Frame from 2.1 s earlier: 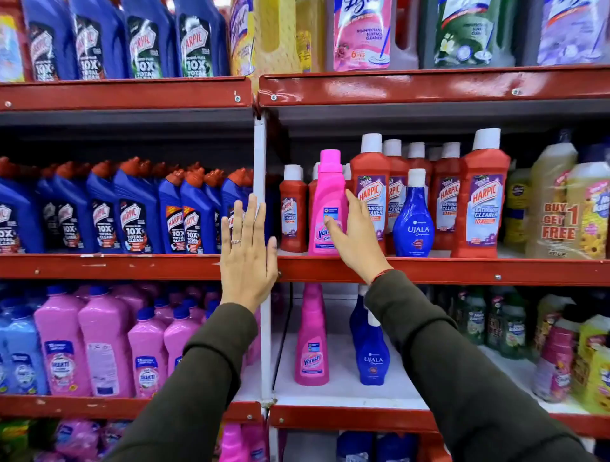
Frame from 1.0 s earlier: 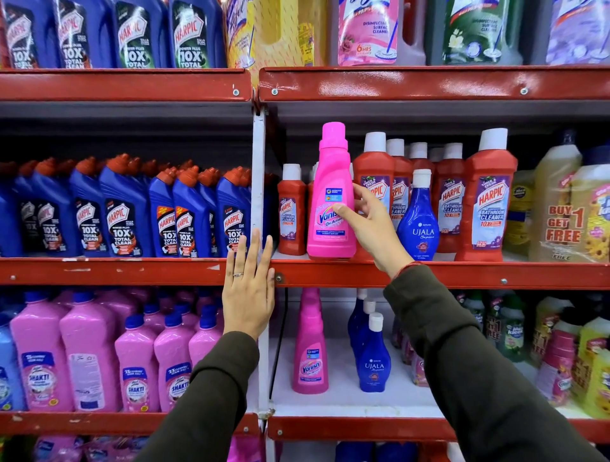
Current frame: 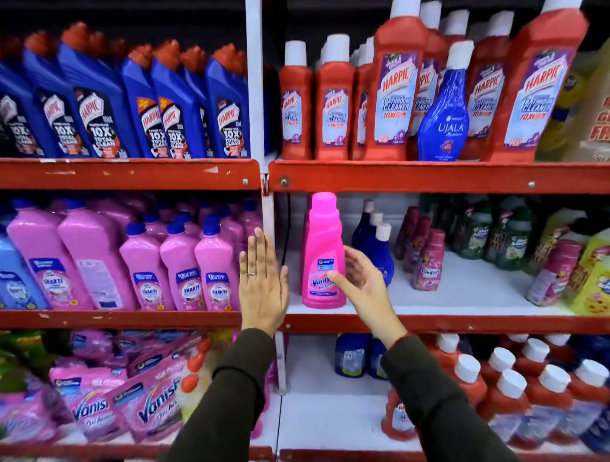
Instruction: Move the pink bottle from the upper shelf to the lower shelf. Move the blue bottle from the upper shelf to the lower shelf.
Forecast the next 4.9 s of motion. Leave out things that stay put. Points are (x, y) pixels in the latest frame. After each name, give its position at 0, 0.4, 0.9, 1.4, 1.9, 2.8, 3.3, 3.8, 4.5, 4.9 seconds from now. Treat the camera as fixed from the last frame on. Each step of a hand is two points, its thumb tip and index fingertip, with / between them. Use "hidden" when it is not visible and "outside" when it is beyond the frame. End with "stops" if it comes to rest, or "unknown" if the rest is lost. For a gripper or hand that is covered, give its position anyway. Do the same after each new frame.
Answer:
pink Vanish bottle: (323, 252) (321, 262) (318, 268) (318, 269) (322, 265) stops
blue Ujala bottle: (446, 110) (446, 110) (446, 110) (446, 110) (446, 110) (446, 110) (450, 108) (470, 97) (414, 254) (391, 275)
left hand: (278, 262)/(258, 231) (281, 292)/(261, 266) (281, 297)/(262, 270) (281, 296)/(262, 270) (310, 279)/(290, 248) (379, 163)/(368, 124) (383, 160)/(367, 123) (379, 163)/(366, 124) (348, 259)/(336, 225) (333, 292)/(315, 265)
right hand: (330, 274)/(337, 249) (325, 280)/(333, 261) (325, 283)/(331, 266) (323, 283)/(330, 265) (360, 267)/(369, 241) (464, 121)/(480, 90) (458, 118)/(464, 96) (483, 105)/(485, 82) (427, 266)/(426, 242) (398, 282)/(401, 262)

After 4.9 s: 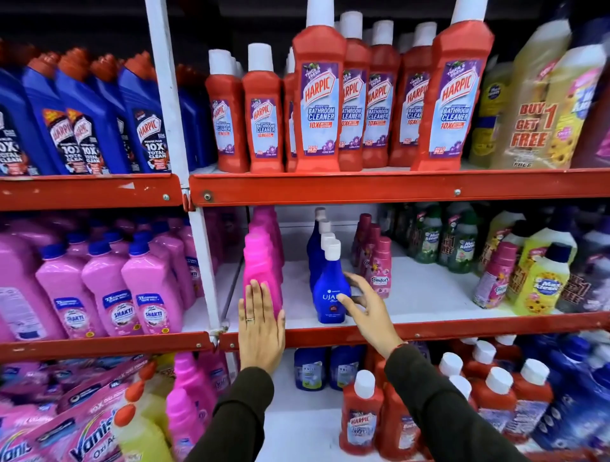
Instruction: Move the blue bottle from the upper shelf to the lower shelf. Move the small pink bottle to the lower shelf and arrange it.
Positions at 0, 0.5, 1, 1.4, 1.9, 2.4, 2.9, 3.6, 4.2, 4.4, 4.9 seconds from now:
small pink Comfort bottle: (496, 275) (496, 275) (496, 275) (496, 275) (498, 271) (456, 267) (393, 287) (391, 288) stops
left hand: (276, 307)/(255, 280) (276, 310)/(255, 283) (301, 313)/(280, 283) (343, 307)/(326, 278) (343, 307)/(327, 279) (343, 307)/(329, 278) (342, 307)/(329, 277) (377, 311)/(368, 277) (395, 285)/(374, 280) (398, 284)/(376, 278) (382, 291)/(369, 278)
right hand: (339, 294)/(341, 273) (337, 298)/(337, 276) (355, 294)/(357, 273) (433, 282)/(449, 264) (484, 273)/(519, 266) (448, 263)/(466, 255) (382, 280)/(402, 269) (413, 278)/(402, 275) (411, 281)/(386, 287) (410, 282)/(386, 286) (424, 287)/(412, 279)

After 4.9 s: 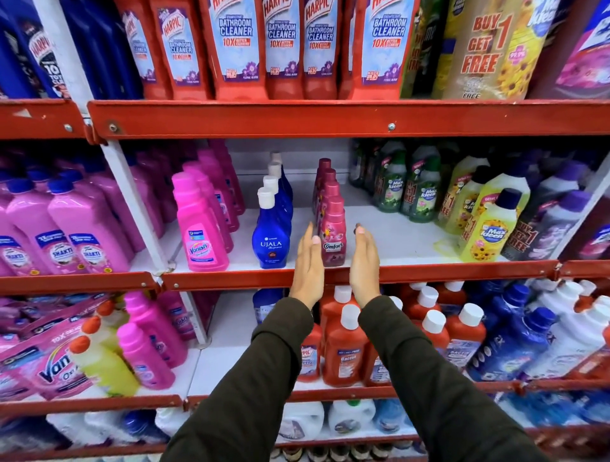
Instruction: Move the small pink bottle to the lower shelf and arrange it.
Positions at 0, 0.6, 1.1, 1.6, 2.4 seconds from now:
left hand: (317, 234)/(312, 222) (255, 226)/(258, 229) (255, 229)/(256, 226) (186, 243)/(190, 225) (174, 232)/(195, 234)
right hand: (361, 231)/(355, 225) (290, 231)/(274, 231) (293, 231)/(281, 230) (243, 244)/(241, 238) (219, 240)/(209, 240)

